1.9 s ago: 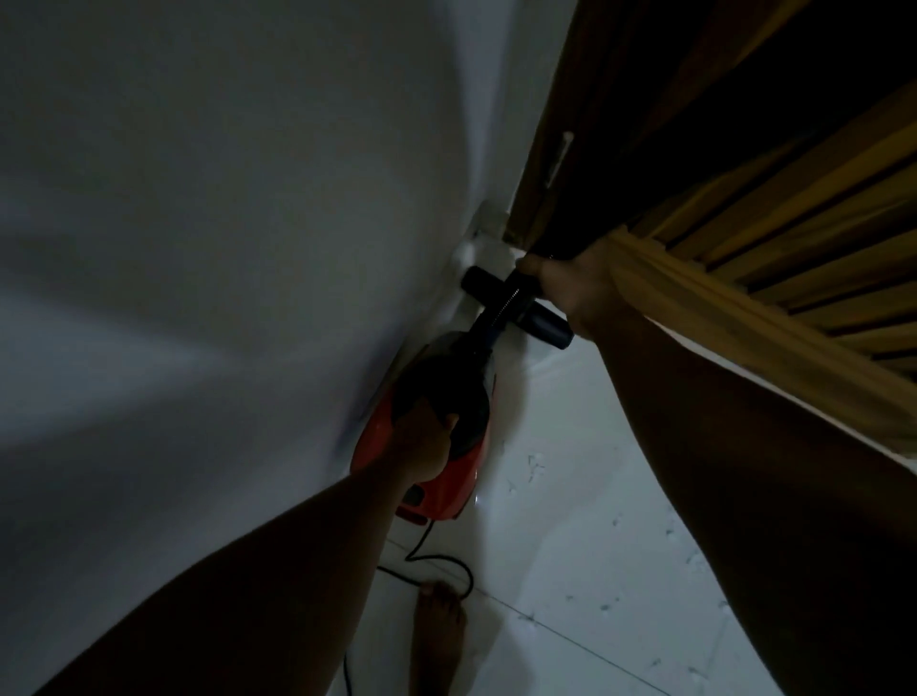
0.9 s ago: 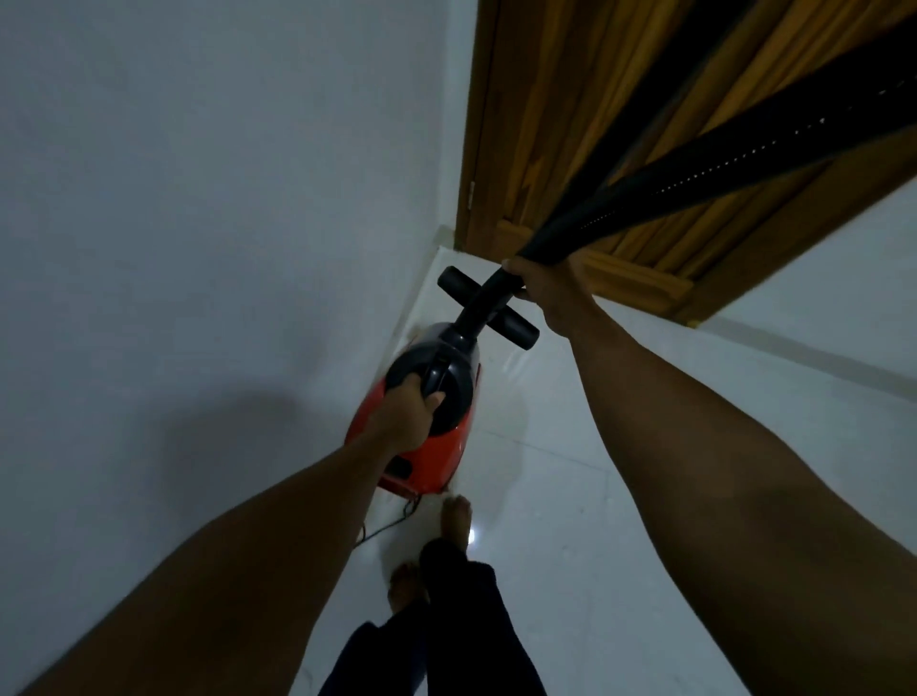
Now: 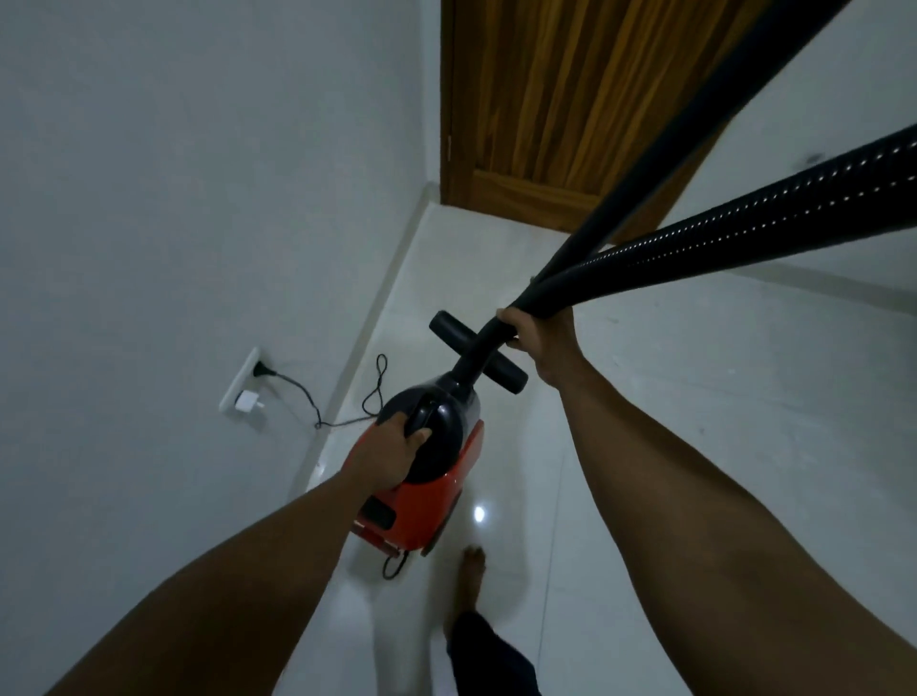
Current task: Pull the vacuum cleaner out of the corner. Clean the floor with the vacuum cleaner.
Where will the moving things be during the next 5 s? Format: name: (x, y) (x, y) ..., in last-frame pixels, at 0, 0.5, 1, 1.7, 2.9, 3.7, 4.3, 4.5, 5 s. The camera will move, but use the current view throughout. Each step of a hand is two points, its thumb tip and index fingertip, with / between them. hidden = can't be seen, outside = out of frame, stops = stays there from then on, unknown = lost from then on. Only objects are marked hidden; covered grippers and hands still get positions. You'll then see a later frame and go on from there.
red and black vacuum cleaner canister: (418, 462) outside outside (435, 663) (422, 694) stops
black vacuum wand with hose and floor nozzle: (573, 255) (542, 518) (502, 549) (496, 529) (493, 552) (500, 543) (503, 509) (504, 569) outside
left hand: (428, 426)/(417, 435) (372, 689)/(364, 676) outside (447, 650)/(440, 657) outside/(435, 655) (458, 660)/(452, 614) (587, 646)/(563, 615) (609, 694)/(594, 657) outside
right hand: (496, 315)/(522, 294) (455, 582)/(477, 562) (444, 615)/(459, 600) (462, 568)/(477, 541) (466, 581)/(477, 560) (498, 583)/(496, 570) (524, 505)/(506, 484) (533, 509)/(523, 516) (518, 665)/(506, 672)

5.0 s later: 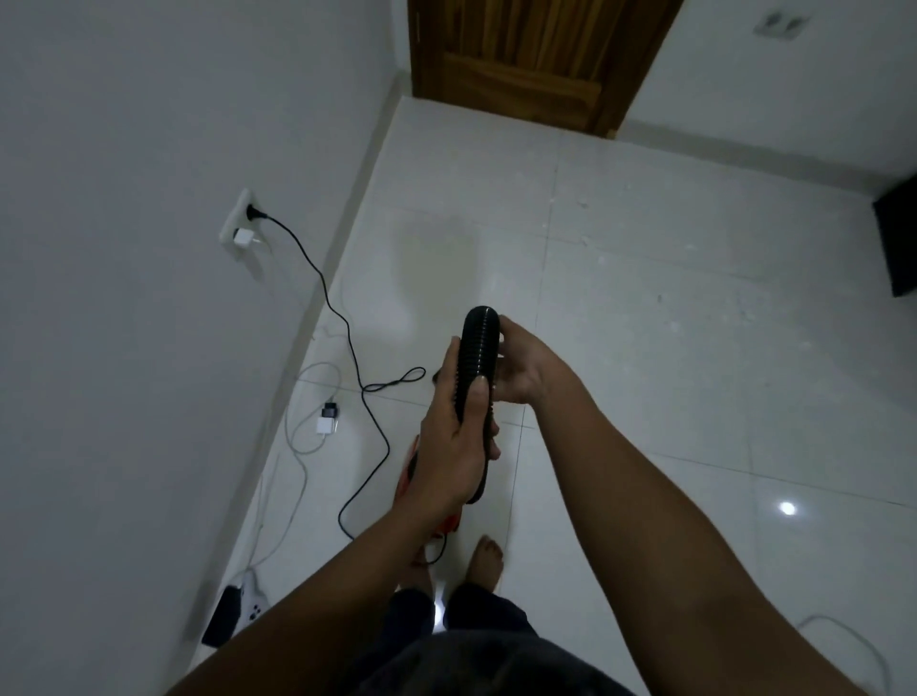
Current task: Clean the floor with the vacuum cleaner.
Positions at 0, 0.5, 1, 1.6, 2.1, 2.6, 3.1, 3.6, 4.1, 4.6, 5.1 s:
black vacuum wand with hose and floor nozzle: (477, 337) (470, 376) (468, 397) (454, 395) (458, 381) (474, 357) (518, 303) (526, 250) (498, 190) (466, 134) (446, 81)
left hand: (479, 376)/(458, 332) (467, 425)/(454, 386) (470, 464)/(460, 428) (452, 491)/(444, 460) (457, 479)/(449, 451) (480, 455)/(471, 431) (554, 372)/(551, 363) (564, 300)/(555, 295) (524, 233)/(518, 229) (480, 171)/(476, 170) (455, 123)/(449, 121)
right hand: (478, 322)/(473, 351) (468, 363)/(461, 369) (453, 399)/(455, 407) (444, 434)/(451, 430) (452, 431)/(458, 412) (471, 415)/(480, 394) (520, 353)/(519, 337) (530, 296)/(527, 286) (504, 234)/(504, 229) (471, 179)/(474, 175) (448, 131)/(452, 130)

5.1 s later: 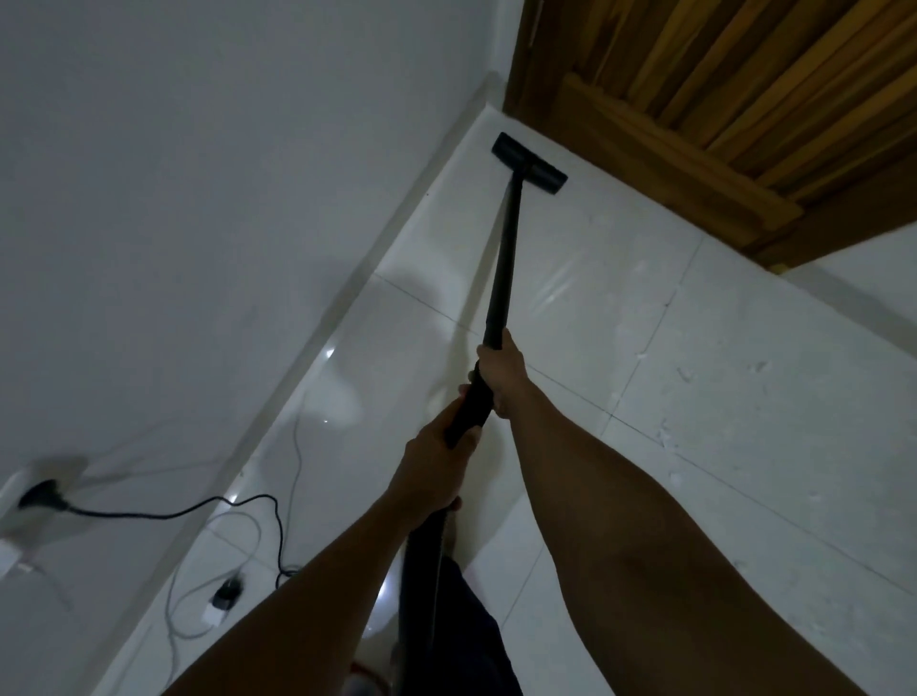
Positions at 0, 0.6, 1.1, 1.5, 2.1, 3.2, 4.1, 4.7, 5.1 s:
black vacuum wand with hose and floor nozzle: (503, 273) (494, 240) (498, 323) (506, 567) outside outside outside outside outside
left hand: (474, 422)/(472, 388) (452, 387)/(430, 351) (431, 530)/(423, 479) outside outside outside outside outside outside
right hand: (481, 352)/(494, 331) (461, 307)/(489, 291) (456, 415)/(494, 386) (449, 635)/(500, 584) outside outside outside outside outside

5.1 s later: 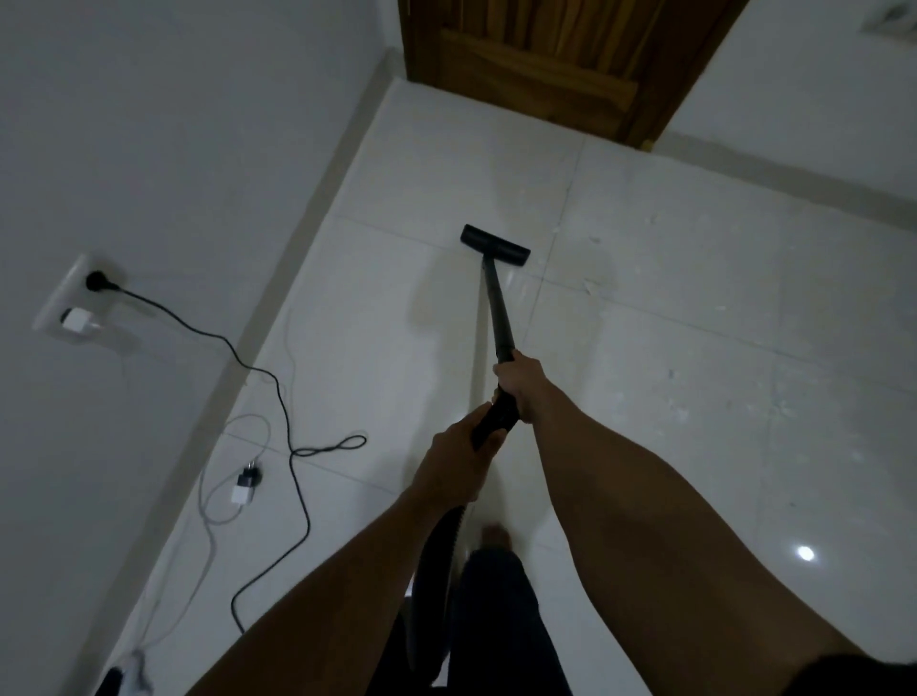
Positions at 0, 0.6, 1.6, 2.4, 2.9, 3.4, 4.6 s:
black vacuum wand with hose and floor nozzle: (499, 316) (507, 165) (504, 138) (526, 431) outside outside (595, 518)
left hand: (501, 426)/(501, 406) (501, 246)/(494, 231) (468, 241)/(465, 224) (463, 646)/(461, 578) outside outside outside/(593, 651)
right hand: (495, 372)/(502, 359) (500, 232)/(512, 222) (490, 208)/(513, 196) (501, 501)/(532, 463) outside outside (584, 577)/(590, 539)

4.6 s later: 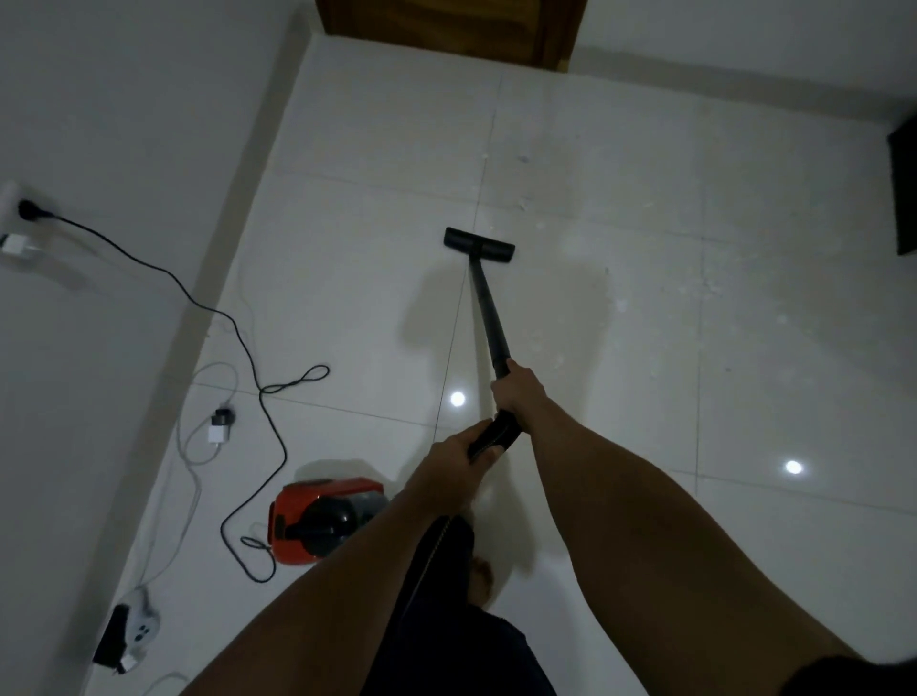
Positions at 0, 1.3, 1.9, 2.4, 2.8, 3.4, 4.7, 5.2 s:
black vacuum wand with hose and floor nozzle: (491, 323) (481, 72) (481, 47) (484, 65) (508, 155) (540, 411) (538, 561) (588, 410)
left hand: (497, 442)/(493, 416) (468, 152)/(468, 162) (456, 135)/(452, 138) (448, 200)/(448, 194) (457, 346)/(460, 326) (456, 666)/(461, 605) outside (585, 581)/(576, 549)
right hand: (498, 387)/(505, 364) (472, 147)/(488, 140) (467, 124)/(484, 117) (468, 167)/(489, 154) (481, 274)/(510, 251) (493, 531)/(532, 494) (504, 646)/(533, 605) (577, 490)/(595, 460)

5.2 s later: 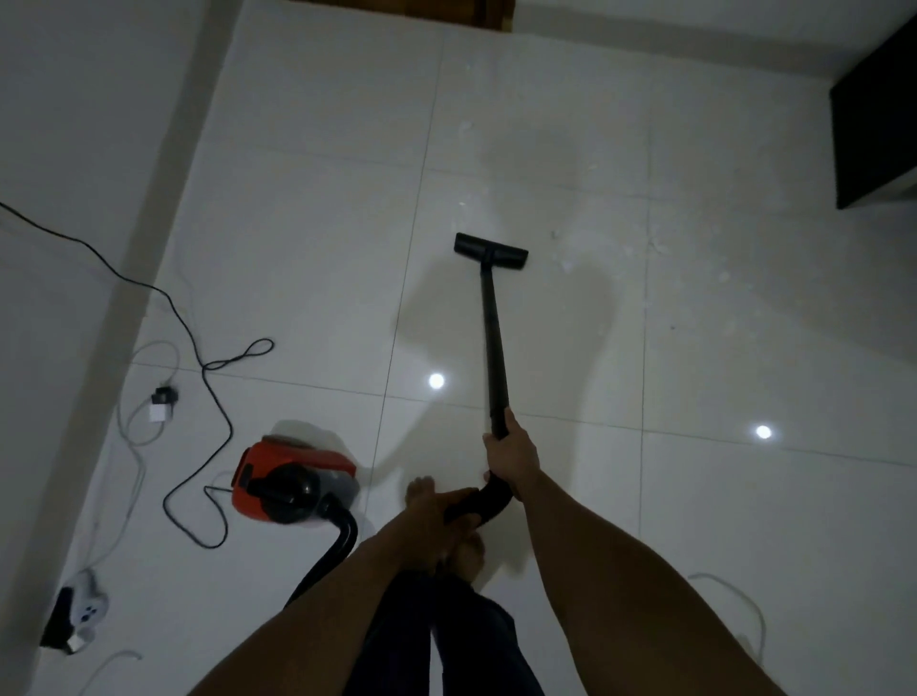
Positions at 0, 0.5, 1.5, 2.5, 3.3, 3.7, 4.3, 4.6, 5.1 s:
black vacuum wand with hose and floor nozzle: (494, 352) (468, 205) outside outside (553, 249) (548, 438) (518, 596) (537, 560) (623, 397)
left hand: (480, 511)/(480, 485) (460, 325)/(461, 320) (444, 85)/(443, 88) (438, 158)/(443, 148) (491, 492)/(494, 451) (474, 693)/(490, 642) outside outside (635, 571)/(620, 529)
right hand: (488, 431)/(509, 403) (465, 285)/(485, 267) (458, 74)/(477, 69) (457, 121)/(483, 103) (512, 390)/(547, 357) (506, 558)/(541, 518) (491, 677)/(520, 631) (504, 630)/(533, 586) (601, 474)/(619, 440)

